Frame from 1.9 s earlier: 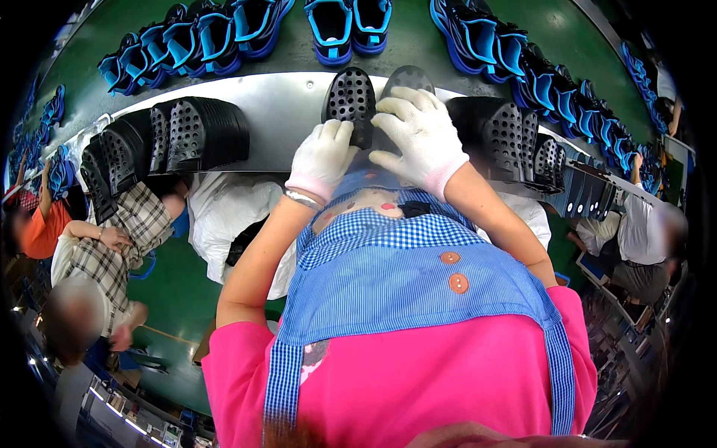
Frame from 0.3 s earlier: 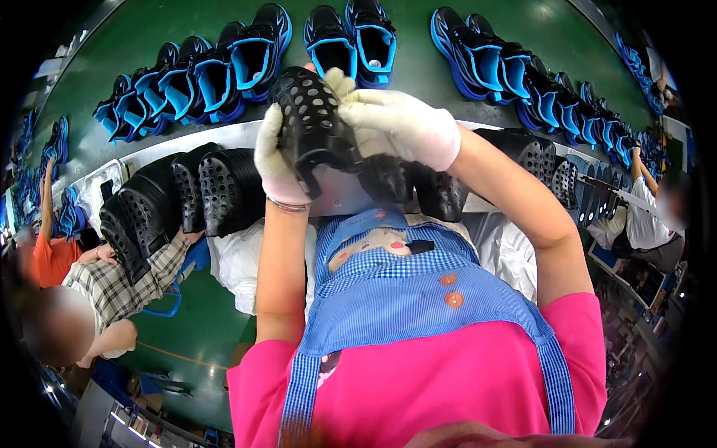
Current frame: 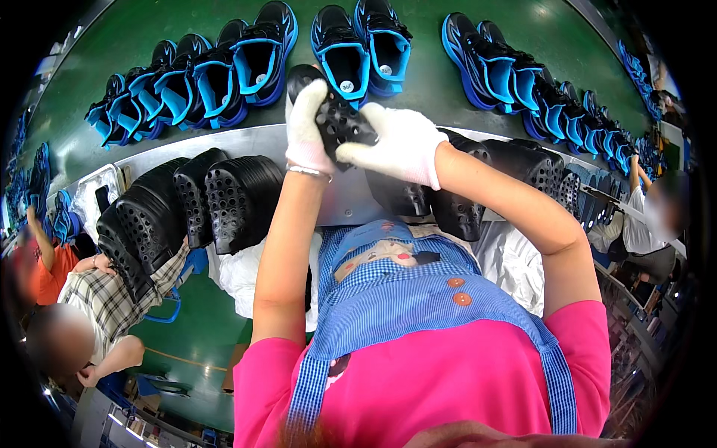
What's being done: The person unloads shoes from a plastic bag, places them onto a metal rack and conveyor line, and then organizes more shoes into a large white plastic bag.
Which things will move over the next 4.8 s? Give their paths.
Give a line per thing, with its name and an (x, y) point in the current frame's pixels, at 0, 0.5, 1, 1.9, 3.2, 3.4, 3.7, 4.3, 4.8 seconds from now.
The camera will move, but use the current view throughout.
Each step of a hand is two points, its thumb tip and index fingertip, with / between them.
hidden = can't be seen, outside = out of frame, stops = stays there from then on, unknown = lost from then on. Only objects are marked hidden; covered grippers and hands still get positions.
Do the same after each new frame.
black and blue sneaker: (339, 54) (328, 41) (325, 43) (293, 57) stops
black and blue sneaker: (385, 47) (385, 47) (385, 47) (385, 47) (385, 47) (385, 47) (361, 56) (356, 40) (352, 43)
black perforated shoe insert: (332, 115) (338, 56) hidden hidden hidden hidden hidden hidden hidden
black perforated shoe insert: hidden hidden hidden (491, 185) (382, 94) (394, 74) (384, 57) hidden hidden
left hand: (316, 81)/(319, 68) (360, 94)/(350, 85) (360, 95)/(354, 92) (360, 122)/(353, 103) (375, 93)/(388, 93) (363, 50)/(354, 24) (368, 22)/(357, 11) (389, 91)/(379, 75) (382, 90)/(371, 92)
right hand: (343, 154)/(367, 131) (356, 73)/(366, 68) (330, 53)/(339, 55) (491, 241)/(503, 195) (418, 123)/(435, 115) (417, 86)/(435, 93) (397, 50)/(420, 61) (360, 52)/(364, 56) (345, 57)/(350, 61)

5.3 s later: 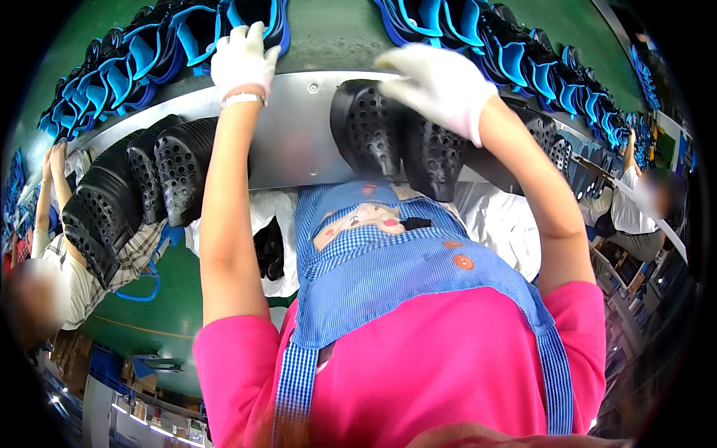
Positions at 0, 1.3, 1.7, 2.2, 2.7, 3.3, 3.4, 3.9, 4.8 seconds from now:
black and blue sneaker: (258, 20) (244, 1) stops
black and blue sneaker: (411, 18) (411, 18) (411, 18) outside outside (346, 3) (318, 10) (298, 12) (298, 12)
black perforated shoe insert: (435, 157) (397, 92) (400, 32) outside hidden hidden hidden hidden hidden
black perforated shoe insert: hidden hidden hidden hidden hidden (466, 144) (466, 144) (461, 137) (417, 39)
left hand: (282, 47)/(268, 31) (364, 60)/(391, 29) (395, 2)/(399, 2) (406, 50)/(406, 31) (398, 46)/(395, 41) (368, 46)/(352, 41) (331, 53)/(327, 40) (361, 96)/(357, 68) (458, 58)/(457, 45)
right hand: (386, 81)/(386, 62) (458, 100)/(430, 80) (415, 73)/(437, 71) (417, 15)/(433, 19) (374, 2)/(383, 8) (438, 28)/(437, 20) (486, 88)/(484, 71) (461, 208)/(475, 173) (476, 109)/(493, 91)

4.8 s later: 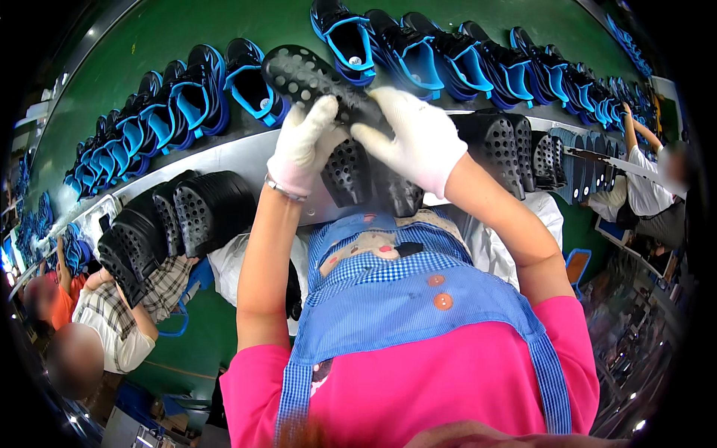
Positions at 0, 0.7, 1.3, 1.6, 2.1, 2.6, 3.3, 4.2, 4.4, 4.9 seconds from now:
black and blue sneaker: (345, 43) (335, 36) (331, 32) (336, 34) (302, 63) (277, 72) stops
black and blue sneaker: (406, 54) (406, 54) (406, 54) (406, 54) (406, 54) (406, 54) (406, 54) (406, 54) (369, 36) (369, 47)
black perforated shoe insert: (317, 87) (349, 45) hidden hidden hidden hidden hidden hidden hidden hidden
black perforated shoe insert: hidden hidden hidden hidden (418, 158) (414, 163) (374, 119) (409, 77) (414, 76) (393, 66)
left hand: (328, 97)/(339, 82) (369, 86)/(361, 70) (365, 79)/(360, 80) (363, 84)/(361, 84) (326, 94)/(322, 88) (376, 204)/(367, 178) (382, 188)/(351, 142) (399, 49)/(400, 60) (414, 87)/(409, 79) (407, 105)/(405, 88)
right hand: (357, 132)/(379, 109) (354, 44)/(376, 47) (337, 52)/(351, 53) (328, 38)/(338, 42) (339, 79)/(344, 69) (421, 149)/(417, 133) (424, 141)/(398, 130) (434, 94)/(449, 90) (447, 86)/(465, 87) (401, 62)/(420, 63)

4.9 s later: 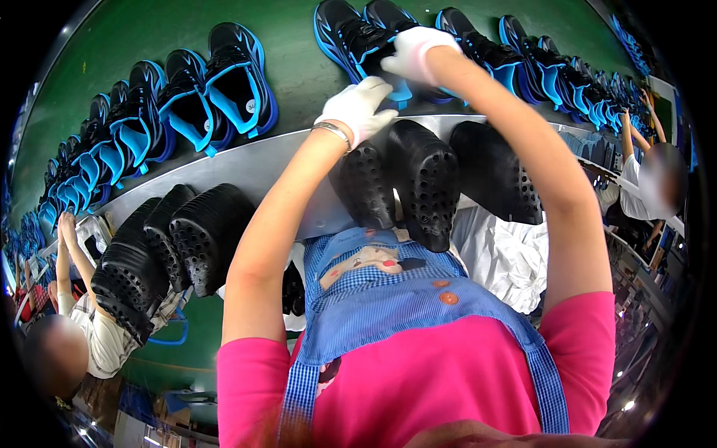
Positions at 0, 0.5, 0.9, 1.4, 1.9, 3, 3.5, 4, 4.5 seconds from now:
black and blue sneaker: (351, 45) (341, 49) (339, 61) (320, 87) stops
black and blue sneaker: (392, 22) (392, 22) (392, 22) (392, 22) (392, 22) (392, 22) (392, 22) (392, 22) (403, 50)
black perforated shoe insert: hidden hidden (438, 182) (439, 170) (447, 183) (461, 148) (445, 82) (466, 83) (413, 62)
left hand: (393, 113)/(391, 91) (391, 104)/(383, 96) (366, 106)/(352, 96) (358, 155)/(347, 126) (409, 173)/(391, 144) (494, 146)/(496, 120) (477, 80)/(477, 73) (482, 76)/(478, 83) (431, 112)/(432, 94)
right hand: (389, 65)/(410, 62) (364, 62)/(366, 60) (386, 83)/(390, 78) (459, 252)/(464, 215) (477, 249)/(488, 234) (498, 221)/(520, 153) (488, 136)/(500, 113) (501, 104)/(504, 101) (422, 64)/(439, 57)

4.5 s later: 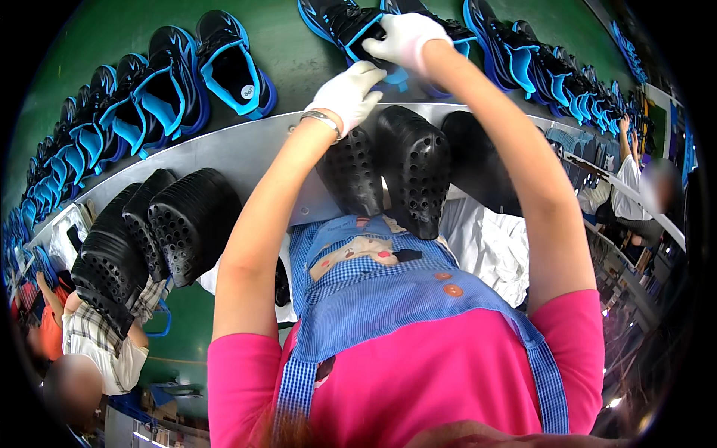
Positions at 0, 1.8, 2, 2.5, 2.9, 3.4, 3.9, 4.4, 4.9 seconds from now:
black and blue sneaker: (348, 31) (254, 60) stops
black and blue sneaker: (443, 39) (443, 39) (443, 39) (443, 39) (443, 39) (408, 31) (390, 28) (388, 30) (343, 39)
black perforated shoe insert: (421, 177) (412, 157) (415, 159) (430, 93) (406, 75) (462, 78) hidden hidden hidden
left hand: (380, 93)/(382, 75) (366, 218)/(359, 181) (365, 224)/(356, 189) (436, 175)/(411, 94) (439, 70)/(444, 54) (440, 91)/(429, 73) (423, 103)/(414, 89) (425, 97)/(411, 83) (355, 90)/(357, 69)
right hand: (369, 44)/(392, 37) (456, 176)/(453, 146) (460, 178)/(458, 147) (529, 155)/(479, 129) (480, 160)/(479, 125) (498, 103)/(507, 105) (403, 50)/(411, 49) (391, 33)/(400, 38) (477, 62)/(484, 55)

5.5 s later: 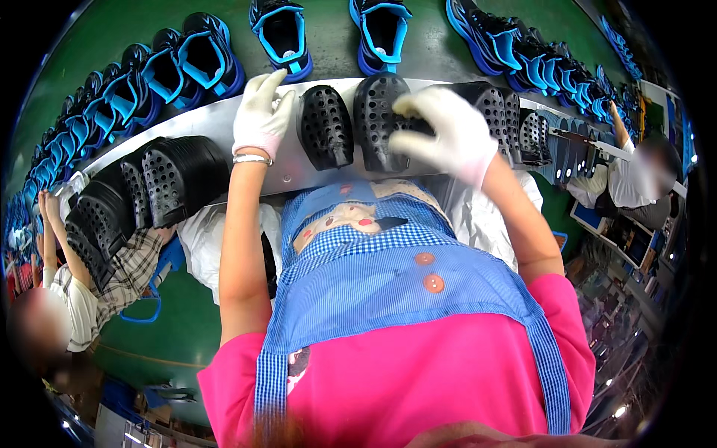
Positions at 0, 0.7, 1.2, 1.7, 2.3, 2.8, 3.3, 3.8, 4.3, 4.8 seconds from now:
black and blue sneaker: (381, 32) (381, 32) (381, 32) (375, 11) (366, 18) (357, 16) (293, 33) (277, 37) (277, 37) hidden
black perforated shoe insert: (383, 120) (352, 104) (360, 41) (421, 65) hidden hidden hidden hidden hidden hidden
large white plastic bag: (207, 246) (207, 246) (207, 246) (207, 246) (207, 246) (207, 246) (207, 246) (247, 254) (249, 241) (263, 229)
left hand: (290, 92)/(286, 73) (316, 88)/(360, 82) (373, 27)/(381, 22) (389, 77)/(390, 60) (394, 85)/(389, 76) (378, 73)/(372, 69) (276, 69)/(279, 48) (278, 266)/(275, 263) (273, 255)/(272, 251) (261, 258)/(263, 255)
right hand: (396, 138)/(402, 107) (405, 194)/(406, 140) (394, 73)/(420, 60) (442, 59)/(458, 69) (363, 33)/(373, 33) (359, 34)/(366, 35) (439, 70)/(436, 56) (394, 178)/(368, 163) (295, 239)/(281, 236) (281, 248)/(273, 245)

